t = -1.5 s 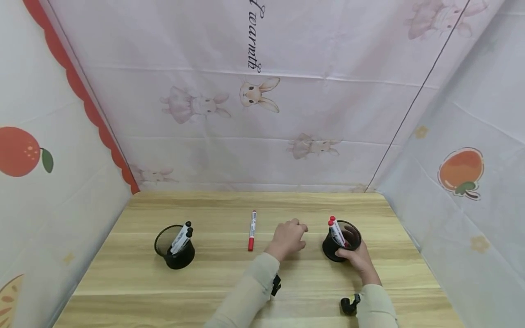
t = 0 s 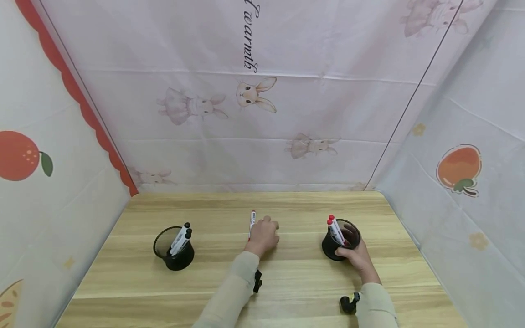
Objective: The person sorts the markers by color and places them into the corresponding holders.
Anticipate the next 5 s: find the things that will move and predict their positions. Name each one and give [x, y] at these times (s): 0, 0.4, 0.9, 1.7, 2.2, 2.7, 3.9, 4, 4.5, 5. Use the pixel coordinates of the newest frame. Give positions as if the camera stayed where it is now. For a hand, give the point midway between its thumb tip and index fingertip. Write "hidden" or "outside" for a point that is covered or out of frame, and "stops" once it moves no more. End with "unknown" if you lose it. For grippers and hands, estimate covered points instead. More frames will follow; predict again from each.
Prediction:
white marker with red cap: [252, 226] [252, 226] [253, 220] [253, 223] [252, 222] [261, 224] [276, 231] [278, 230] [290, 230] [299, 229]
left hand: [273, 232] [268, 230] [260, 230] [254, 228] [254, 224] [259, 220] [274, 221] [276, 222] [286, 222] [295, 220]

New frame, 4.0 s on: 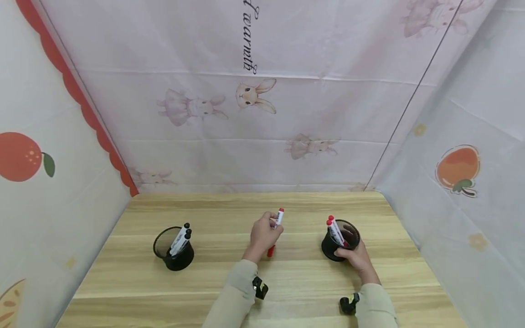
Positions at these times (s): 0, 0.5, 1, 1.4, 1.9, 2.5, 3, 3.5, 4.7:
white marker with red cap: [276, 231] [289, 230] [298, 229] [303, 224] [308, 220] [317, 224] [319, 225] [326, 227] [335, 235]
left hand: [275, 222] [285, 223] [294, 220] [299, 218] [302, 216] [309, 220] [311, 220] [317, 219] [325, 228]

